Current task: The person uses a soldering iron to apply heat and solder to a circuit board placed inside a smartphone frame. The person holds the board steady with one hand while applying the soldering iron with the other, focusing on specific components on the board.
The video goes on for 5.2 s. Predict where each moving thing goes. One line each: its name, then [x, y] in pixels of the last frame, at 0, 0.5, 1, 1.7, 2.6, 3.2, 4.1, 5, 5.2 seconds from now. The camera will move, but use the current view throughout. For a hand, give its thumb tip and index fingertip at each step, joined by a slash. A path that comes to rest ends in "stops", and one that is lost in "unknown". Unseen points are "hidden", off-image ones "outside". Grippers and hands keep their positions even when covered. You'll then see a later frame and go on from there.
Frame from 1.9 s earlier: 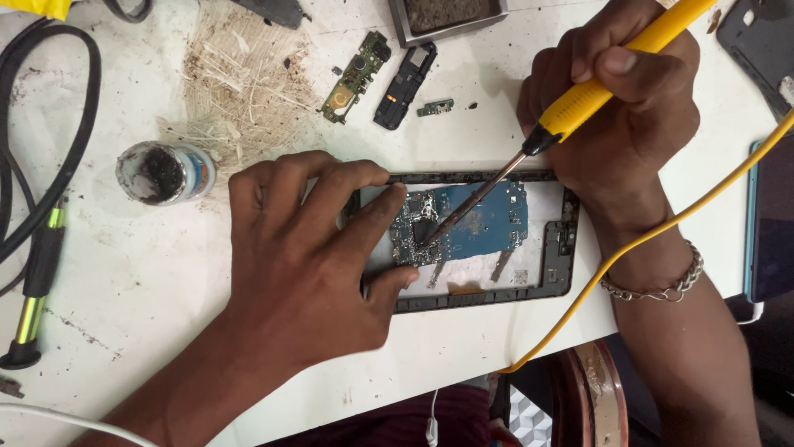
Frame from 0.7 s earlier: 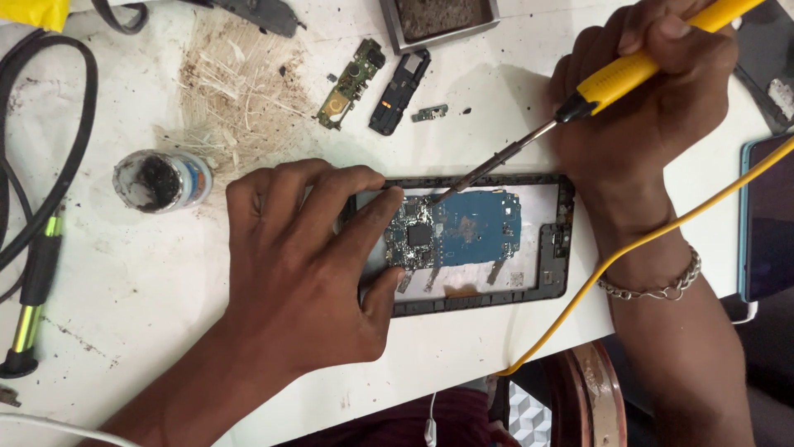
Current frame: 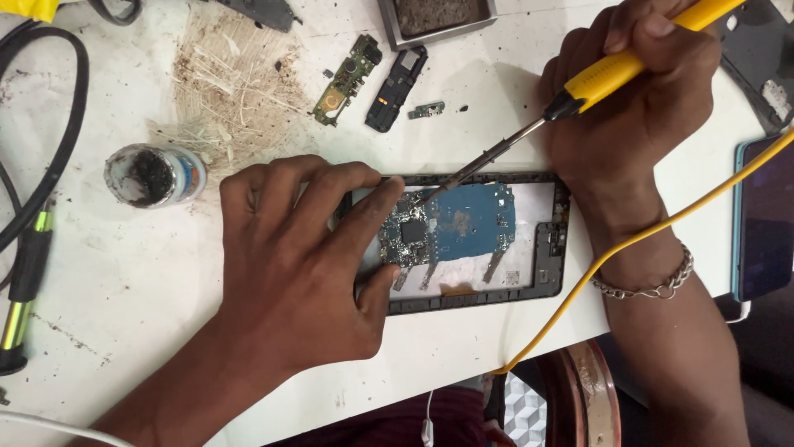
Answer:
yellow soldering iron: [600, 78] [590, 75] [605, 73] [602, 77] [597, 76] [580, 106] [570, 111] [609, 80] [604, 82]
left hand: [385, 276]/[394, 188] [386, 272]/[402, 175] [386, 275]/[397, 174] [384, 279]/[388, 192] [405, 282]/[390, 195] [422, 327]/[390, 203] [425, 310]/[395, 204] [425, 300]/[390, 201] [426, 297]/[390, 199]
right hand: [665, 37]/[632, 59] [659, 34]/[619, 53] [677, 30]/[627, 60] [660, 36]/[634, 65] [671, 31]/[627, 58] [632, 45]/[596, 89] [625, 48]/[589, 78] [680, 31]/[627, 75] [670, 34]/[619, 77]

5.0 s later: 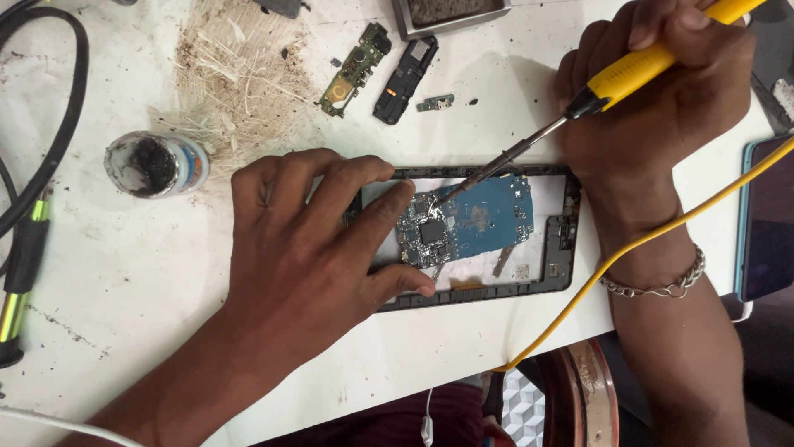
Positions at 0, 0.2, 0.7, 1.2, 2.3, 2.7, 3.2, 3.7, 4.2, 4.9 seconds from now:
left hand: [431, 296]/[398, 194] [433, 293]/[397, 192] [430, 292]/[395, 192] [430, 292]/[399, 190] [426, 295]/[419, 172] stops
right hand: [700, 26]/[642, 71] [690, 29]/[634, 72] [735, 30]/[640, 77] [739, 38]/[645, 60] [741, 34]/[642, 71] [735, 42]/[631, 71] [747, 40]/[634, 76] [738, 30]/[652, 62] [721, 35]/[661, 58] [735, 27]/[652, 64]

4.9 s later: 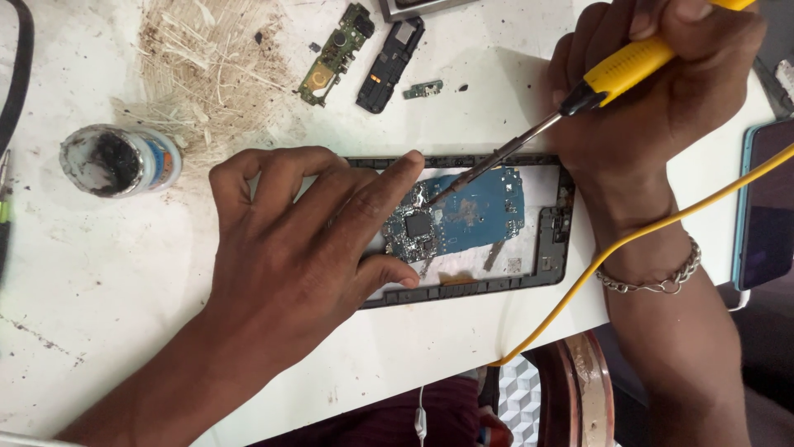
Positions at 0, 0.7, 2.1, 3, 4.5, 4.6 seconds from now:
yellow soldering iron: [622, 70] [618, 64] [589, 97] [595, 90] [610, 62] [610, 62]
left hand: [419, 283]/[411, 160] [366, 268]/[412, 153] [346, 260]/[409, 155] stops
right hand: [737, 5]/[650, 45] [738, 26]/[627, 62] [665, 34]/[594, 77] [671, 22]/[599, 87] [728, 9]/[625, 65] [727, 11]/[629, 57]

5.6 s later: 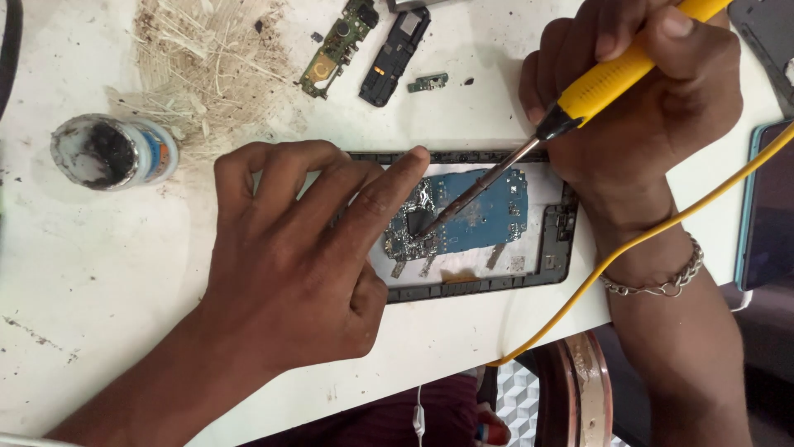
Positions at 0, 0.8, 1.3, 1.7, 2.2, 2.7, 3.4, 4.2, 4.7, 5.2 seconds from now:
yellow soldering iron: [599, 88] [593, 89] [590, 87] [610, 77] [645, 60] [628, 63] [631, 62] [634, 59] [623, 58] [623, 62]
blue circuit board: [455, 215] [454, 214] [455, 214] [457, 213] [453, 215] [473, 212] [479, 212] [470, 213] [488, 211] [494, 211]
left hand: [343, 259]/[408, 155] [344, 255]/[413, 150] [346, 254]/[413, 153] [345, 253]/[412, 153] [347, 253]/[410, 147] [389, 263]/[421, 158] stops
right hand: [684, 16]/[600, 74] [684, 18]/[596, 75] [672, 20]/[591, 76] [716, 6]/[612, 73] [776, 11]/[649, 62] outside/[645, 62] outside/[643, 54] outside/[646, 50] outside/[641, 44] outside/[635, 49]

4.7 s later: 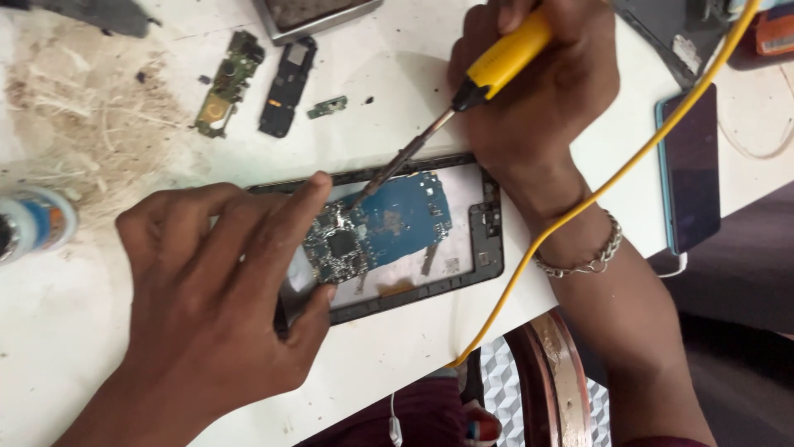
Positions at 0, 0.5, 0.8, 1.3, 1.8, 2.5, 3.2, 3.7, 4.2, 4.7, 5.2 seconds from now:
yellow soldering iron: [501, 61] [497, 65] [506, 63] [495, 54] [470, 54] [428, 55] [429, 105] [510, 32] [538, 10] [533, 22] [514, 7]
blue circuit board: [377, 228] [385, 227] [386, 227] [332, 238] [291, 266] [264, 285] [264, 285] [264, 285] [330, 205] [339, 208] [328, 200]
left hand: [323, 284]/[318, 181] [323, 289]/[315, 185] [339, 285]/[323, 184] [333, 309]/[303, 192] [316, 410]/[204, 221] [117, 286]/[134, 214] [162, 278]/[191, 241] [220, 237]/[171, 146] [325, 282]/[301, 128] [319, 279]/[295, 131] [306, 276]/[289, 125]
right hand: outside/[513, 46] outside/[507, 52] outside/[519, 49] outside/[513, 50] outside/[488, 37] outside/[435, 30] [453, 54]/[432, 89] outside/[531, 6] outside outside/[553, 1] outside

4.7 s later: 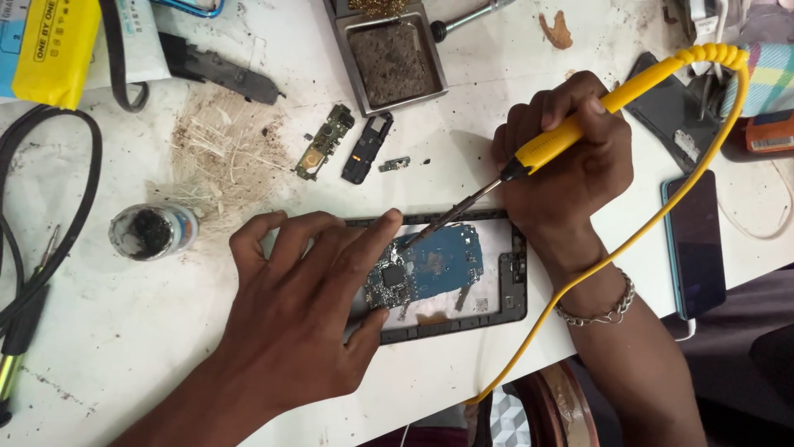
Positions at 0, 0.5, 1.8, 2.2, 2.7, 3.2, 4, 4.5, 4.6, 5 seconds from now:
yellow soldering iron: [545, 147] [532, 138] [519, 141] [519, 140] [521, 134] [525, 137] [517, 139] [526, 136] [529, 135] [535, 134]
blue circuit board: [422, 266] [415, 260] [412, 258] stops
right hand: [596, 101]/[558, 134] [579, 90]/[544, 129] [566, 94]/[532, 131] [563, 95]/[535, 128] [561, 89]/[537, 126] [570, 88]/[545, 123] [562, 89]/[534, 128] [573, 88]/[543, 126] [577, 86]/[544, 126] [583, 87]/[548, 127]

